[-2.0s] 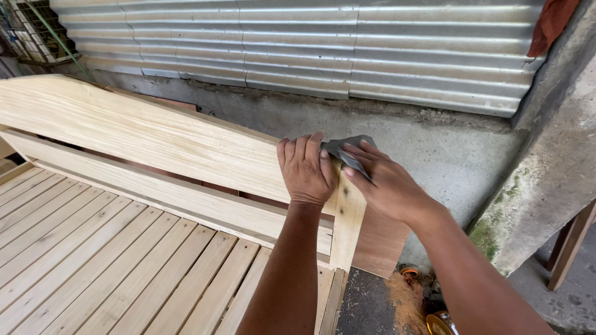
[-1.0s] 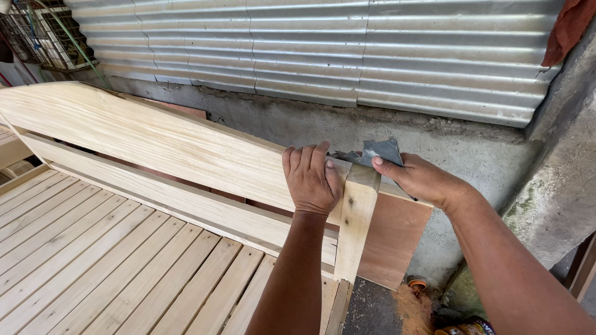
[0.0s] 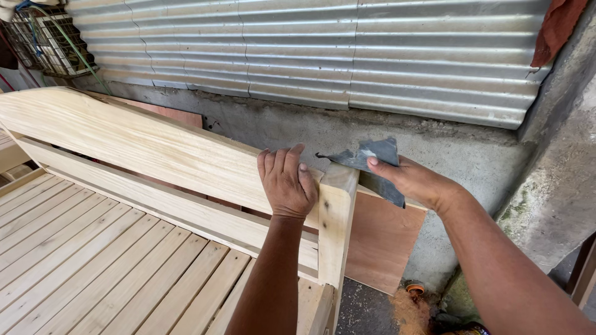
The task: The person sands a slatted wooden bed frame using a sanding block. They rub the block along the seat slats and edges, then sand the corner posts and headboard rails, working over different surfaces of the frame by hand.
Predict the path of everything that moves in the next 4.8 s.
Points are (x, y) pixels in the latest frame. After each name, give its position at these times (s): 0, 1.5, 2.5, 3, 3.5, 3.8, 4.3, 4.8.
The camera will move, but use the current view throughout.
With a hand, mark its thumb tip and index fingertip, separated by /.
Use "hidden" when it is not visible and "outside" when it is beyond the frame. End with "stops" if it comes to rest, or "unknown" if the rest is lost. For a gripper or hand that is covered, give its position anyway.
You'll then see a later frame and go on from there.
gray sandpaper sheet: (375, 156) (365, 152) (363, 149) (367, 150) (364, 149) (372, 160) (369, 191) (376, 183)
right hand: (352, 150)/(356, 146) (335, 146)/(341, 141) (338, 147)/(346, 141) (346, 149)/(356, 141) (343, 150)/(357, 143) (345, 157)/(354, 156) (360, 190)/(363, 172) (362, 184)/(365, 163)

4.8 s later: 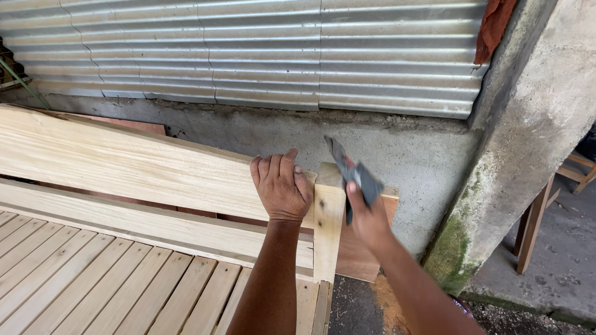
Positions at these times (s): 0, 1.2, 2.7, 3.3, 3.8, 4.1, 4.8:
gray sandpaper sheet: (359, 179) (347, 180) (362, 196) (367, 174) (357, 158) (336, 164) (359, 173)
right hand: (347, 181)/(346, 160) (341, 186)/(342, 169) (355, 184)/(355, 170) (360, 187)/(368, 186) (349, 178)/(350, 180) (332, 176)/(337, 160) (358, 185)/(338, 179)

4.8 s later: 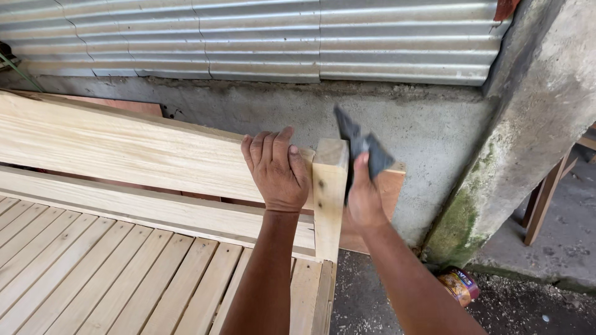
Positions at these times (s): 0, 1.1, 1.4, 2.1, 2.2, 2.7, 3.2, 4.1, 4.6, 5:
gray sandpaper sheet: (363, 149) (354, 145) (354, 214) (341, 209) (341, 220) (337, 235) (340, 249) (335, 257) (328, 258) (339, 275)
left hand: (296, 148)/(291, 127) (331, 243)/(315, 221) (332, 241)/(315, 218) (343, 262)/(317, 245) (341, 263)/(316, 245) (337, 275)/(320, 254) (343, 272)/(315, 256) (342, 269)/(312, 253) (376, 282)/(371, 258) (341, 284)/(343, 267)
right hand: (362, 161)/(341, 155) (355, 170)/(345, 152) (345, 202)/(336, 190) (342, 220)/(325, 220) (341, 227)/(324, 228) (336, 243)/(323, 239) (340, 253)/(328, 233) (338, 273)/(324, 265) (337, 282)/(326, 277) (333, 282)/(322, 279)

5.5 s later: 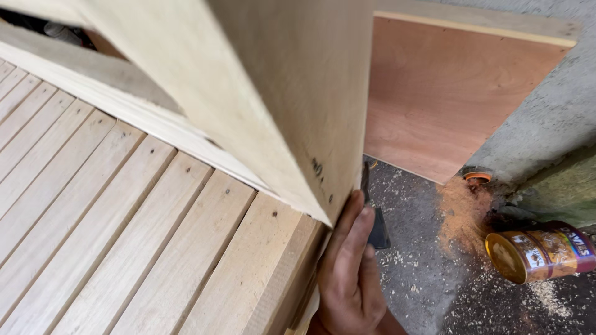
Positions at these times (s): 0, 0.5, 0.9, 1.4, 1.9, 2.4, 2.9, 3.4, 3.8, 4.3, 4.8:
gray sandpaper sheet: (376, 226) (371, 225) (366, 232) (371, 211) (365, 228) (367, 214) (366, 222) stops
left hand: (363, 246)/(365, 208) (371, 239)/(362, 199) (351, 260)/(354, 228) (351, 253)/(360, 225) (339, 259)/(338, 218) (341, 256)/(344, 218) (340, 255)/(344, 218) (342, 257)/(348, 222) (345, 259)/(350, 224) (336, 261)/(336, 217) (319, 286)/(327, 233)
right hand: (354, 219)/(342, 213) (354, 222)/(340, 219) (345, 229)/(330, 227) (336, 229)/(340, 214) (354, 228)/(346, 213) (348, 215)/(336, 205) (339, 219)/(326, 212) unknown

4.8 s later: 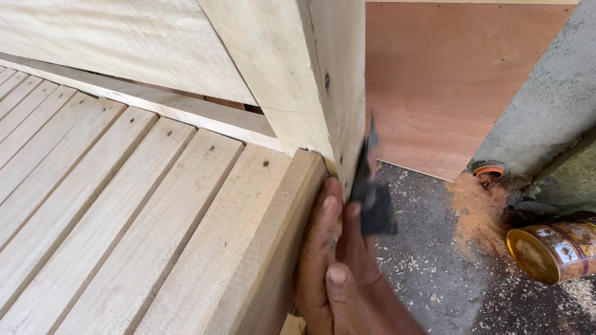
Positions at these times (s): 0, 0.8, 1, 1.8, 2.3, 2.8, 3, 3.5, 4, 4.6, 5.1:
gray sandpaper sheet: (372, 199) (375, 216) (377, 215) (380, 172) (381, 158) (369, 129) (358, 137) (338, 107) (341, 121) (373, 155) (383, 164)
left hand: (326, 260)/(331, 203) (323, 268)/(332, 205) (325, 259)/(334, 200) (332, 249)/(342, 193) (189, 172)/(204, 118) (209, 165)/(236, 130) (213, 163)/(240, 129) (214, 162)/(245, 128) (217, 157)/(248, 125) (220, 153)/(247, 128) (229, 152)/(250, 131)
right hand: (359, 186)/(355, 162) (368, 221)/(348, 222) (374, 202)/(351, 202) (375, 177)/(331, 185) (368, 166)/(337, 163) (343, 158)/(338, 170) (326, 183)/(363, 114) (299, 180)/(331, 91) (298, 170)/(336, 82) (357, 152)/(347, 142) (372, 153)/(356, 147)

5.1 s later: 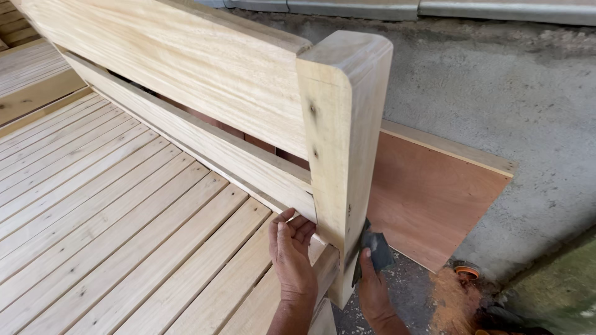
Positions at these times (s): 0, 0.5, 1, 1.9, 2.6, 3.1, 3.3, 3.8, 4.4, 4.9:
gray sandpaper sheet: (374, 249) (378, 240) (381, 228) (398, 194) (380, 249) (382, 245) (393, 201) (386, 217) (416, 59) (405, 79)
left hand: (280, 223)/(294, 210) (286, 223)/(294, 210) (288, 220)/(295, 208) (315, 219)/(300, 206) (312, 219)/(302, 207) (313, 219)/(303, 207) (312, 219)/(302, 208) (312, 221)/(300, 208) (317, 219)/(302, 208) (324, 221)/(307, 210)
right hand: (368, 241)/(358, 231) (368, 233)/(366, 218) (372, 223)/(361, 215) (389, 204)/(377, 195) (374, 237)/(361, 231) (377, 227)/(363, 224) (383, 212)/(365, 208) (381, 218)/(371, 216) (413, 94)/(397, 86) (381, 115)/(394, 62)

